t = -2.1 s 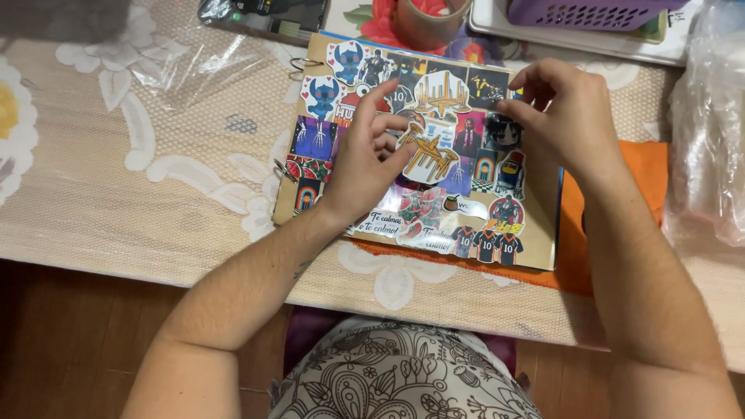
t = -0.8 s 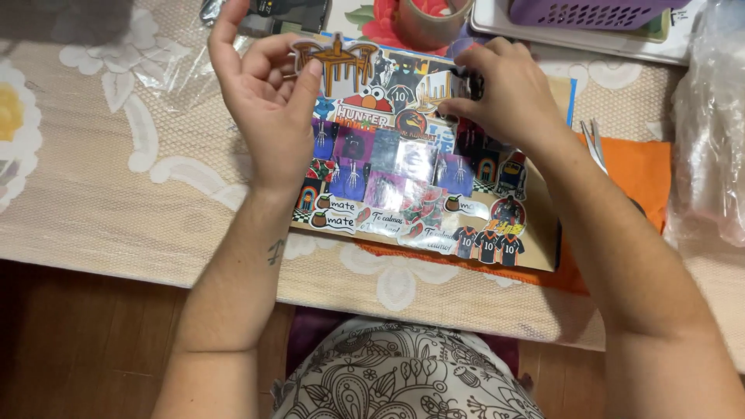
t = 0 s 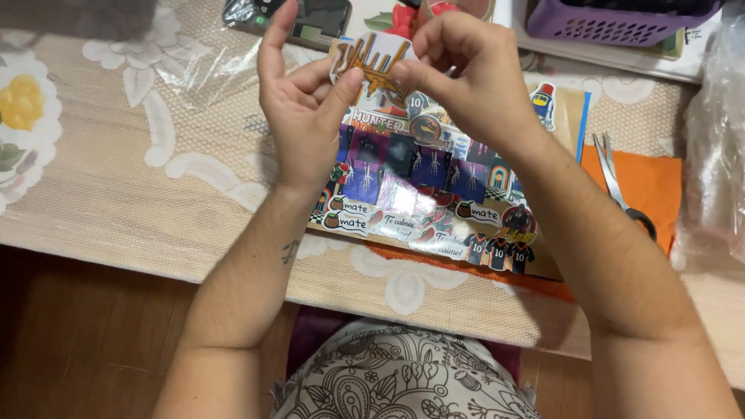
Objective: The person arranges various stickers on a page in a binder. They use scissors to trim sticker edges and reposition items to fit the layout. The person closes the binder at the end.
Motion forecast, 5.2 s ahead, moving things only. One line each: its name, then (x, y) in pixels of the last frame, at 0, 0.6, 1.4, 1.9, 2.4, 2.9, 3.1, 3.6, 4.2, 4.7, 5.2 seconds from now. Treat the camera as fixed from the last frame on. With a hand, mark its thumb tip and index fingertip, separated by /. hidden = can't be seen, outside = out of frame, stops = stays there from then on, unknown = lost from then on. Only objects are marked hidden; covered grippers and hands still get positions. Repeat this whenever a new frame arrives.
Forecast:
wooden table and chairs sticker: (345, 61) (282, 37) (379, 108) (404, 126) (408, 134) (383, 125) stops
wooden table and chairs sticker: (377, 68) (326, 39) (420, 119) (618, 127) (460, 124) (421, 113) stops
blue bottle sticker with red cap: (521, 181) (521, 181) (521, 181) (521, 181) (523, 179) (526, 177) (531, 178) (584, 139) (571, 107) (564, 112) (566, 116)
left hand: (362, 71)/(292, 8) (303, 44)/(226, 10) (408, 114)/(353, 38) (409, 115)/(362, 48) (422, 125)/(394, 68) (409, 123)/(385, 75) stops
right hand: (390, 70)/(416, 65) (385, 106)/(421, 79) (436, 120)/(447, 84) (626, 138)/(640, 93) (463, 137)/(488, 88) (525, 197)/(543, 166) (524, 195)/(545, 171) (590, 139)/(597, 130) (576, 110)/(590, 80) (571, 111)/(566, 106) (548, 90)/(555, 87)

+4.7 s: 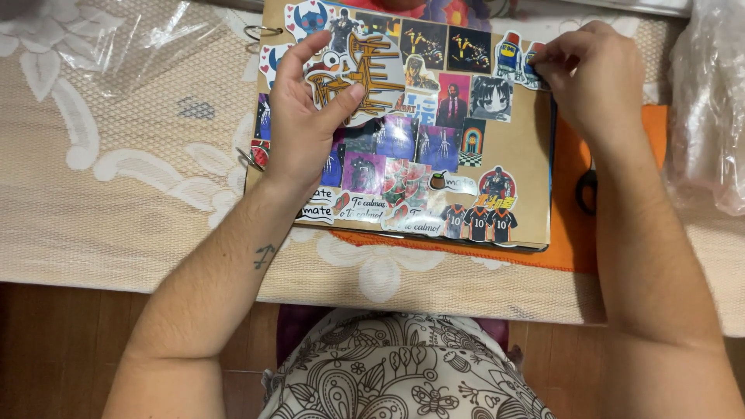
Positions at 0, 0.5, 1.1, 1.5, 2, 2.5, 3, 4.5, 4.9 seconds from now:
wooden table and chairs sticker: (331, 94) (332, 96) (335, 96) (333, 95) (333, 95) (336, 95) (345, 101) (373, 124) (373, 123)
wooden table and chairs sticker: (375, 74) (376, 78) (378, 78) (378, 77) (379, 77) (380, 76) (391, 90) (413, 131) (414, 130)
blue bottle sticker with red cap: (508, 57) (510, 51) (514, 48) (517, 44) (512, 53) stops
round red Flash superhero sticker: (497, 189) (497, 189) (497, 189) (497, 189) (497, 189) (497, 189) (497, 189) (547, 145) (542, 108)
left hand: (362, 88)/(328, 35) (362, 90)/(327, 39) (366, 90)/(331, 37) (365, 90)/(330, 38) (364, 89)/(331, 38) (364, 92)/(332, 39) (375, 104)/(340, 41) (401, 138)/(379, 58) (400, 139)/(378, 59)
right hand: (544, 63)/(539, 58) (518, 42)/(525, 38) (511, 51)/(523, 39) (518, 40)/(531, 27) (504, 63)/(525, 41) (559, 47)/(560, 36) (552, 84)/(548, 77) (549, 152)/(547, 140) (539, 114)/(546, 86)

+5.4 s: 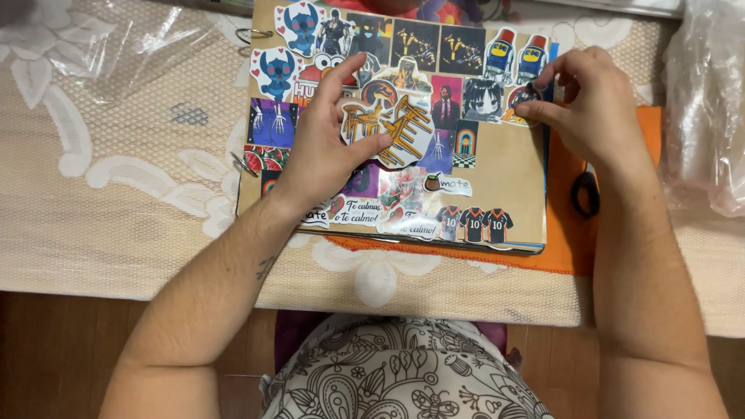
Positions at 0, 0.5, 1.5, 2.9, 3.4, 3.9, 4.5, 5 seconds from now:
wooden table and chairs sticker: (362, 126) (380, 124) (358, 106) hidden hidden hidden hidden hidden
wooden table and chairs sticker: (404, 130) (442, 134) (511, 134) hidden hidden hidden hidden hidden
small piece of clear tape: hidden hidden hidden (435, 154) (424, 139) (433, 117) (440, 157) (448, 197)
left hand: (391, 140)/(366, 58) (402, 144)/(368, 41) (357, 107)/(327, 36) (417, 162)/(423, 156) (406, 149)/(410, 142) (405, 163)/(417, 121) (416, 164)/(400, 80) (407, 206)/(429, 246)
right hand: (518, 110)/(544, 87) (453, 131)/(462, 113) (523, 136)/(550, 117) (447, 166)/(445, 140) (437, 136)/(451, 104) (450, 119)/(448, 107) (468, 106)/(470, 112) (469, 182)/(466, 183)

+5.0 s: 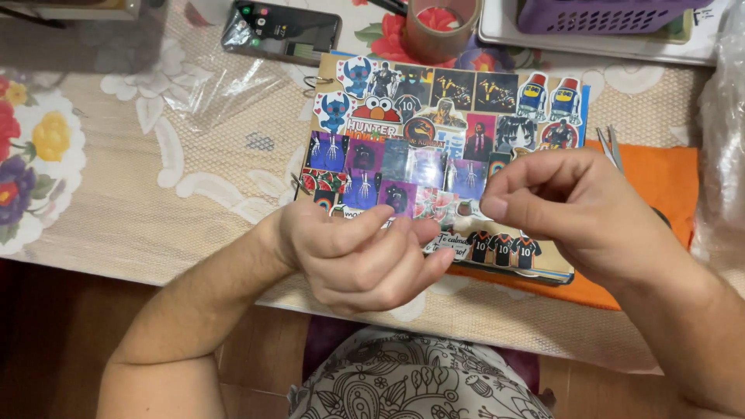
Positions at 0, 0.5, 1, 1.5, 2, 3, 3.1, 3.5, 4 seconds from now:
black-handled scissors: (612, 157) (612, 157) (612, 157) (612, 157) (612, 157) (612, 157) (612, 157) (612, 157) (619, 192)
small piece of clear tape: (468, 216) (462, 234) (467, 230) (467, 232) (466, 230) (475, 224) (477, 220) (477, 211) (448, 203)
left hand: (430, 219)/(447, 254) (444, 255)/(453, 253) (455, 238)/(451, 158) (457, 227)/(456, 152) (460, 225)/(446, 122) (461, 223)/(438, 159) (465, 223)/(443, 154) (471, 218)/(475, 209) (440, 206)/(447, 193)
right hand: (490, 206)/(487, 207) (480, 225)/(478, 232) (474, 253)/(484, 242) (480, 241)/(488, 235) (469, 233)/(499, 233) (473, 236)/(495, 224) (482, 224)/(493, 217) (482, 217)/(493, 214) (608, 246)/(622, 212)

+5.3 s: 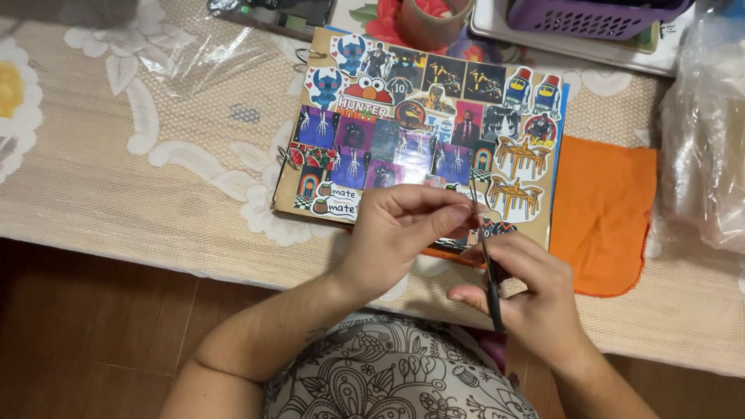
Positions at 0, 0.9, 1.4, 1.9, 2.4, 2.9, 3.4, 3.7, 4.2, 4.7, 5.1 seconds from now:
wooden table and chairs sticker: (514, 198) (514, 198) (514, 198) (514, 198) (521, 186) stops
wooden table and chairs sticker: (521, 157) (521, 157) (521, 157) (521, 157) (521, 157) (525, 155) (530, 152) (503, 210) (502, 227) (565, 129) (546, 207)
black-handled scissors: (485, 256) (480, 272) (475, 293) (609, 187) (616, 177) stops
left hand: (464, 215)/(473, 203) (442, 196)/(468, 173) (441, 216)/(454, 205) (392, 184)/(411, 164) (387, 204)/(414, 182) (403, 208)/(429, 186) (412, 215)/(432, 177) (437, 339)/(452, 225) (437, 362)/(470, 239) (464, 272)/(485, 172) (443, 326)/(490, 206)
right hand: (452, 299)/(472, 257) (480, 341)/(464, 304) (510, 374)/(455, 337) (610, 227)/(613, 203) (506, 222)/(530, 196) (528, 183)/(546, 142) (541, 158)/(557, 151) (533, 234)/(508, 230) (509, 259)/(509, 250) (583, 137)/(595, 132) (550, 226)/(536, 226)

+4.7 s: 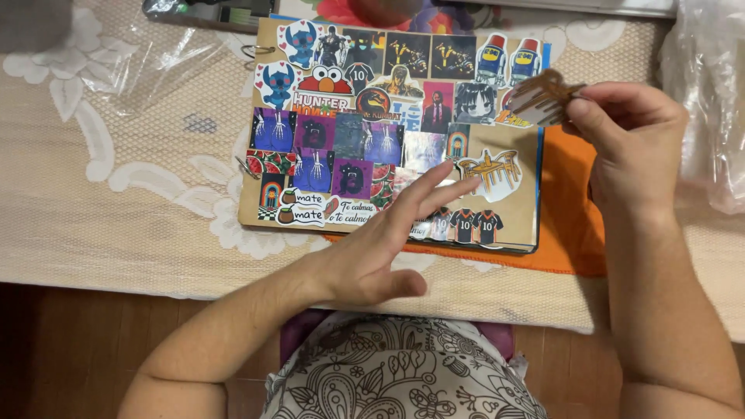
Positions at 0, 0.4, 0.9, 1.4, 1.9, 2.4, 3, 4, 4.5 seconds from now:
wooden table and chairs sticker: (491, 173) (491, 173) (491, 173) (491, 173) (511, 171) (516, 193) (516, 193) (509, 184) hidden
wooden table and chairs sticker: (542, 99) (500, 209) (496, 207) (488, 206) (522, 112) (505, 139) stops
left hand: (422, 285)/(448, 162) (408, 342)/(445, 207) (424, 341)/(468, 211) (427, 334)/(457, 204) (486, 285)/(502, 180) (488, 269)/(494, 156) (485, 221)/(474, 113) (476, 171)/(481, 132) (479, 177)/(494, 174)
right hand: (570, 103)/(583, 95) (528, 214)/(514, 215) (517, 236)/(508, 228) (500, 226)/(502, 227) (545, 114)/(546, 103) (519, 137)/(522, 126) (512, 137)/(515, 129) (484, 187)/(496, 159) (482, 185)/(487, 176)

